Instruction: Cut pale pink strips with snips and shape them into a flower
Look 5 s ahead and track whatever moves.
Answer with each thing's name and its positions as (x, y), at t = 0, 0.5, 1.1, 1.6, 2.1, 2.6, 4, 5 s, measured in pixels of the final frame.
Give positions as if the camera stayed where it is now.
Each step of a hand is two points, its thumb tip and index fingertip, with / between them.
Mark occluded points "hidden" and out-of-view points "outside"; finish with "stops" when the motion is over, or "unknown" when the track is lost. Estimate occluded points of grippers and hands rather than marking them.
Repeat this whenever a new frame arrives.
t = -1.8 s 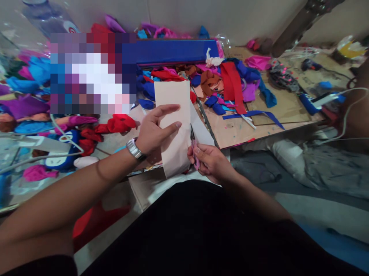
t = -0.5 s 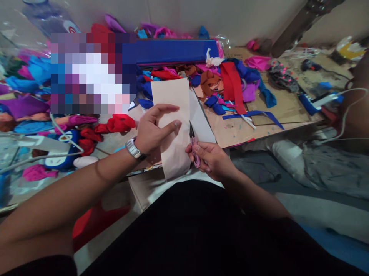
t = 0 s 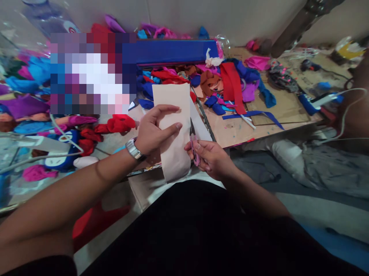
pale peach-pink strip: (174, 132) (174, 133) (174, 136) (174, 137) (173, 138) (173, 139) (174, 144) (174, 146)

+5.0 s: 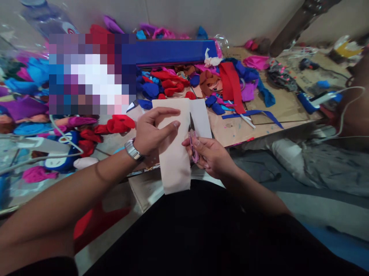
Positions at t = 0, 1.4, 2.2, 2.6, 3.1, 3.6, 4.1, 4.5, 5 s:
pink-handled snips: (193, 139) (194, 138) (195, 137) (194, 137) (196, 135) (195, 134) (193, 132) (189, 113) (171, 85)
pale peach-pink strip: (174, 146) (175, 148) (175, 148) (175, 149) (176, 151) (176, 151) (175, 151) (174, 140) (172, 128)
thin whitish-pink strip: (202, 130) (203, 129) (201, 128) (201, 129) (205, 128) (204, 126) (203, 124) (200, 150) (199, 138)
left hand: (179, 123)/(176, 113) (181, 125)/(177, 113) (180, 123)/(176, 113) (181, 125)/(176, 114) (182, 126)/(178, 115) (181, 125)/(178, 116) (180, 124)/(176, 114) (178, 119)/(172, 106) (166, 112)/(156, 88)
right hand: (192, 138)/(184, 145) (193, 137)/(185, 144) (194, 136)/(185, 143) (194, 137)/(186, 144) (195, 135)/(187, 143) (194, 133)/(187, 140) (192, 129)/(185, 138) (186, 107)/(183, 120) (165, 71)/(167, 89)

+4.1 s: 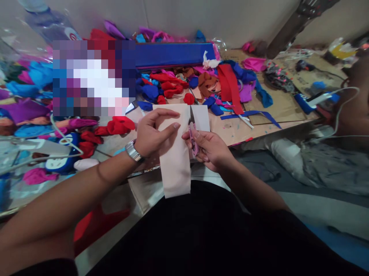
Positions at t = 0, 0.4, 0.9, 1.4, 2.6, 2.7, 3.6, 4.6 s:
pink-handled snips: (193, 133) (186, 114) (163, 85) (162, 87) (163, 89) (164, 88) (164, 90) (168, 88)
pale peach-pink strip: (175, 151) (173, 141) (168, 129) (168, 129) (168, 128) (168, 128) (168, 129) (165, 128)
thin whitish-pink strip: (202, 125) (199, 150) (199, 139) (199, 140) (199, 140) (199, 140) (199, 140) (194, 131)
left hand: (180, 125)/(176, 115) (177, 120)/(171, 107) (166, 113)/(156, 90) (166, 112)/(156, 92) (166, 112)/(156, 93) (165, 112)/(156, 93) (166, 111)/(157, 94) (164, 111)/(135, 83)
right hand: (192, 129)/(185, 139) (185, 108)/(182, 121) (164, 74)/(166, 90) (164, 82)/(168, 94) (166, 85)/(168, 97) (166, 84)/(169, 97) (167, 87)/(170, 97) (171, 88)/(173, 103)

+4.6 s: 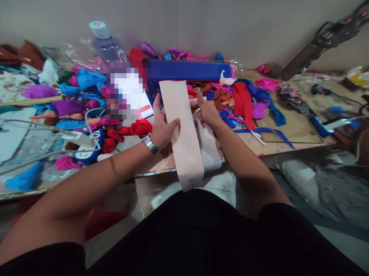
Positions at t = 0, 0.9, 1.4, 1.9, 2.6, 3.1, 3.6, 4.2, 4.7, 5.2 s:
pink-handled snips: (193, 102) (190, 122) (191, 116) (191, 114) (215, 100) (214, 103) (213, 105) stops
pale peach-pink strip: (184, 135) (189, 96) (191, 76) stops
thin whitish-pink strip: (209, 146) (209, 146) (209, 146) (209, 146) (200, 135) (183, 136) (175, 137) (180, 145) (182, 139) (162, 131)
left hand: (183, 120)/(161, 93) (185, 120)/(190, 117) (190, 127)/(192, 128) (198, 143)/(202, 138) (195, 137)/(198, 137) (181, 109)/(179, 107) (180, 110)/(175, 102) (177, 125)/(167, 132) unknown

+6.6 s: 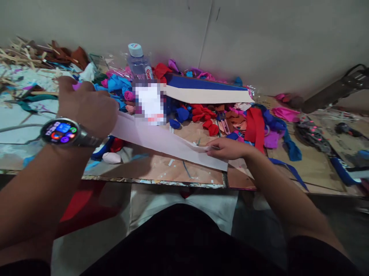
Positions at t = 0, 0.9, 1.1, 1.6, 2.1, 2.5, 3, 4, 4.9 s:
thin whitish-pink strip: (160, 140) (160, 142) (159, 141) (156, 146) stops
left hand: (109, 103)/(108, 113) (200, 170)/(199, 167) (200, 170)/(203, 159) (198, 169)/(197, 158) (197, 170)/(200, 155) (197, 169)/(199, 153) (196, 168)/(198, 153) (196, 168)/(201, 151) (197, 170)/(202, 152)
right hand: (208, 155)/(209, 157) (198, 153)/(193, 150) (199, 147)/(195, 141) (200, 146)/(201, 146) (200, 145)/(200, 143) (200, 144)/(201, 144) (205, 143)/(199, 143) (200, 146)/(198, 143) (199, 147)/(198, 145)

